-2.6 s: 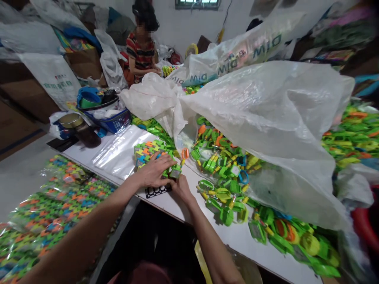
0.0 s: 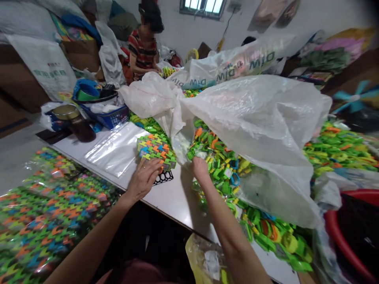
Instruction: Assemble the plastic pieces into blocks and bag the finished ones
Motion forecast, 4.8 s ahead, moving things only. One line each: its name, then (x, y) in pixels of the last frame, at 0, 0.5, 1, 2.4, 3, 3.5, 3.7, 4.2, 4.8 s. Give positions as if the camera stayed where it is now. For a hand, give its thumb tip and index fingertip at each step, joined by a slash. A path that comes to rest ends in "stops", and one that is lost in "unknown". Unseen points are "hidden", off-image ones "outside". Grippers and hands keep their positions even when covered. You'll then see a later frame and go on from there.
green plastic toy piece: (192, 155) (191, 162) (170, 180) hidden hidden hidden hidden hidden hidden
yellow plastic toy piece: hidden hidden hidden hidden (192, 177) (187, 190) (184, 186) (172, 179) hidden
left hand: (157, 168)/(164, 162) (157, 166)/(164, 161) (156, 166)/(164, 161) (162, 180)/(162, 175) (166, 170)/(167, 167) (166, 173)/(167, 173) (166, 173)/(168, 173) (171, 185)/(170, 171) (167, 181)/(167, 173)
right hand: (193, 163)/(190, 164) (178, 175)/(178, 176) (157, 181)/(155, 176) (159, 189)/(156, 184) (194, 182)/(190, 180) (182, 200)/(184, 197) (180, 198)/(184, 195) (165, 186)/(162, 183) (198, 197)/(194, 196)

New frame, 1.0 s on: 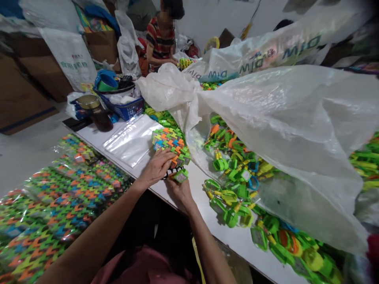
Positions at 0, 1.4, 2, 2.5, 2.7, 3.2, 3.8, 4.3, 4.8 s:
yellow plastic toy piece: hidden hidden (203, 174) (198, 186) (195, 183) (183, 174) hidden hidden hidden
green plastic toy piece: hidden hidden hidden hidden hidden hidden (221, 188) (193, 182) (193, 178)
left hand: (169, 160)/(176, 156) (174, 174)/(174, 169) (179, 165)/(180, 162) (178, 168)/(179, 168) (178, 168)/(180, 168) (183, 180)/(183, 167) (179, 176)/(179, 168) (181, 175)/(181, 166) (182, 177)/(184, 168)
right hand: (168, 175)/(166, 170) (170, 183)/(166, 178) (206, 179)/(201, 177) (192, 196)/(194, 193) (191, 194)/(194, 192) (176, 181)/(173, 178) (209, 195)/(205, 194) (198, 199)/(196, 188) (178, 178)/(176, 179)

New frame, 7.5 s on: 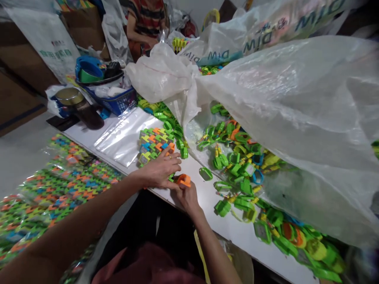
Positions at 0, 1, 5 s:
black rack of colorful plastic pieces: (158, 154) (157, 167) (168, 212)
orange plastic toy piece: (184, 181) (177, 185) hidden
left hand: (180, 189)/(177, 176) (129, 151)/(133, 143) (260, 208)/(237, 198)
right hand: (175, 185)/(174, 187) (177, 187)/(175, 187) (350, 278)/outside

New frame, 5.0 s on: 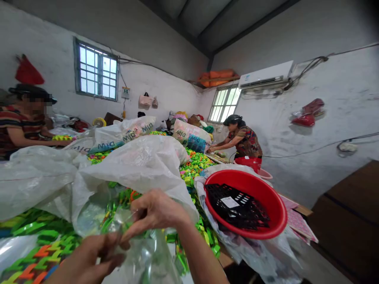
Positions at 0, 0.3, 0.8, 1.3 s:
clear plastic bag: (142, 252) (143, 244) (117, 269) (119, 253)
left hand: (126, 246)/(120, 253) (116, 225)/(117, 228) (112, 211)/(111, 226) (90, 228)/(91, 210)
right hand: (114, 247)/(138, 228) (145, 192)/(151, 193) (136, 261)/(127, 245) (134, 257)/(136, 268)

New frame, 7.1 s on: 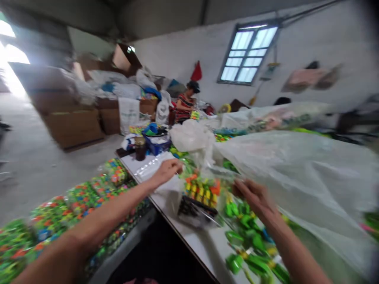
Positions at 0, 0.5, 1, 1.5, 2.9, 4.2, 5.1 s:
black rack of colorful plastic pieces: (200, 200) (194, 187) (192, 188) (193, 191) (191, 191) (193, 189) (195, 191)
clear plastic bag: (200, 192) (195, 176) (196, 181) (197, 183) (189, 184) (193, 183) (196, 188)
left hand: (184, 166)/(182, 174) (171, 134)/(171, 140) (182, 157)/(182, 161) (180, 156)/(180, 161) (175, 151)/(176, 157) (186, 165)/(190, 175) unknown
right hand: (231, 174)/(230, 181) (240, 163)/(240, 169) (246, 164)/(247, 170) (247, 161)/(247, 164) (214, 179)/(205, 172) (201, 155)/(198, 158) (204, 170)/(203, 172)

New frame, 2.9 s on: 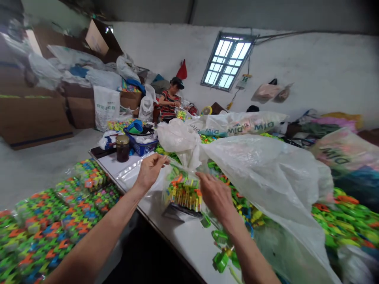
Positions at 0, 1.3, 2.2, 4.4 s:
black rack of colorful plastic pieces: (184, 197) (188, 196) (188, 197) (193, 201)
clear plastic bag: (182, 189) (188, 190) (189, 194) (197, 200)
left hand: (170, 155)/(169, 162) (180, 170)/(183, 180) unknown
right hand: (206, 183)/(196, 175) (198, 161)/(194, 164) (197, 175)/(196, 176) (250, 233)/(225, 222)

